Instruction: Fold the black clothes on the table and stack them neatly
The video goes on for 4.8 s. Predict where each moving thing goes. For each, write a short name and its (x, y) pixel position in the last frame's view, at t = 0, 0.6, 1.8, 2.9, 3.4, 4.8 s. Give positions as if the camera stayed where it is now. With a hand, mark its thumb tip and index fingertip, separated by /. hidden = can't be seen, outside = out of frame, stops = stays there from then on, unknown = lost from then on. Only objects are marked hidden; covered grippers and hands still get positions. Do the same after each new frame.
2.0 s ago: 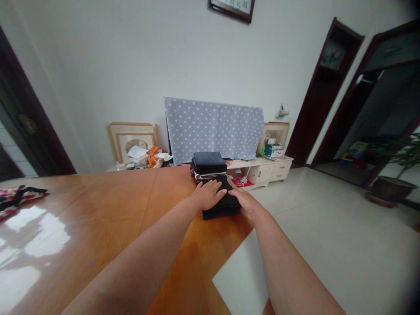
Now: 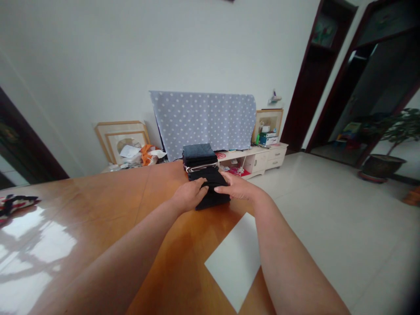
folded black garment: (210, 185) (210, 184) (208, 186) (198, 186) (201, 187) (206, 184)
left hand: (207, 188)/(209, 183) (204, 196)/(208, 185) (197, 200)/(193, 186) (196, 200)/(193, 205) (182, 194)/(184, 196) (213, 200)/(210, 188)
right hand: (220, 190)/(218, 177) (225, 189)/(215, 179) (217, 197)/(215, 180) (206, 196)/(206, 191) (206, 186)/(209, 183) (211, 180)/(211, 173)

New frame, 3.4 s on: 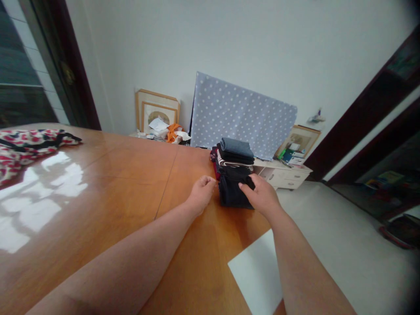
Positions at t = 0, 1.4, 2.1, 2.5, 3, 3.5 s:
left hand: (216, 183)/(216, 186) (244, 201)/(241, 187) (229, 187)/(231, 183) (226, 189)/(228, 181) (224, 189)/(229, 181) (226, 168)/(228, 167)
right hand: (242, 184)/(245, 182) (250, 180)/(250, 173) (243, 189)/(241, 180) (239, 191)/(233, 182) (245, 181)/(242, 176) (264, 178)/(256, 177)

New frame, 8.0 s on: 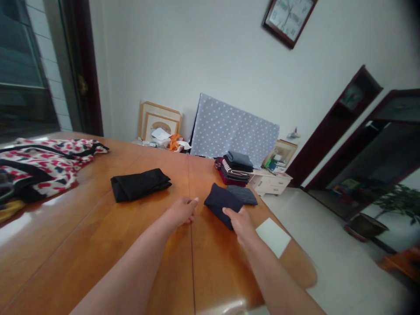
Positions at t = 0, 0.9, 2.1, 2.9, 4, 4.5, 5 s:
dark navy trousers: hidden (202, 220) (189, 225) stops
left hand: (199, 198)/(196, 208) (181, 198)/(182, 195) (161, 179)/(162, 181) (181, 209)/(177, 205) (169, 201)/(158, 207) unknown

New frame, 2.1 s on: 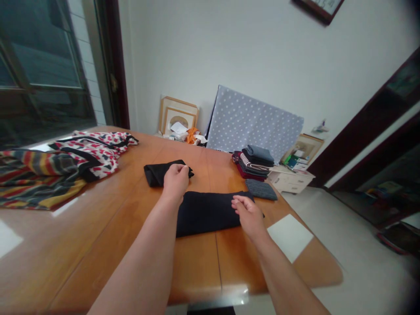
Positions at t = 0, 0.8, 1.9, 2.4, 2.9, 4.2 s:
left hand: (188, 168)/(188, 170) (204, 196)/(200, 192) (193, 188)/(183, 193) unknown
right hand: (235, 199)/(232, 197) (242, 203)/(244, 197) unknown

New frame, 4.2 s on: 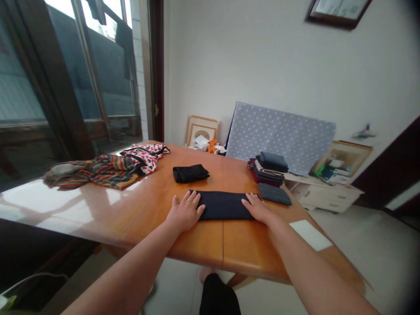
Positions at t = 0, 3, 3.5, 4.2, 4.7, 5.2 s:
right hand: (243, 200)/(247, 194) (253, 201)/(256, 200) unknown

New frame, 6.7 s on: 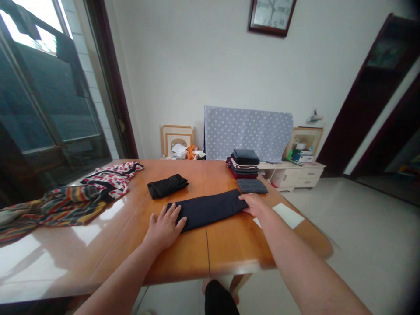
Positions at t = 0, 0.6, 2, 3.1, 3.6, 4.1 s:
left hand: (185, 219)/(180, 208) (217, 202)/(218, 202) (227, 213)/(222, 199) (199, 197)/(205, 192) (204, 203)/(207, 202) (208, 213)/(207, 200)
right hand: (239, 199)/(239, 196) (238, 196)/(238, 196) (222, 198)/(220, 195) (208, 208)/(206, 207) (205, 214)/(203, 208) (224, 207)/(229, 214)

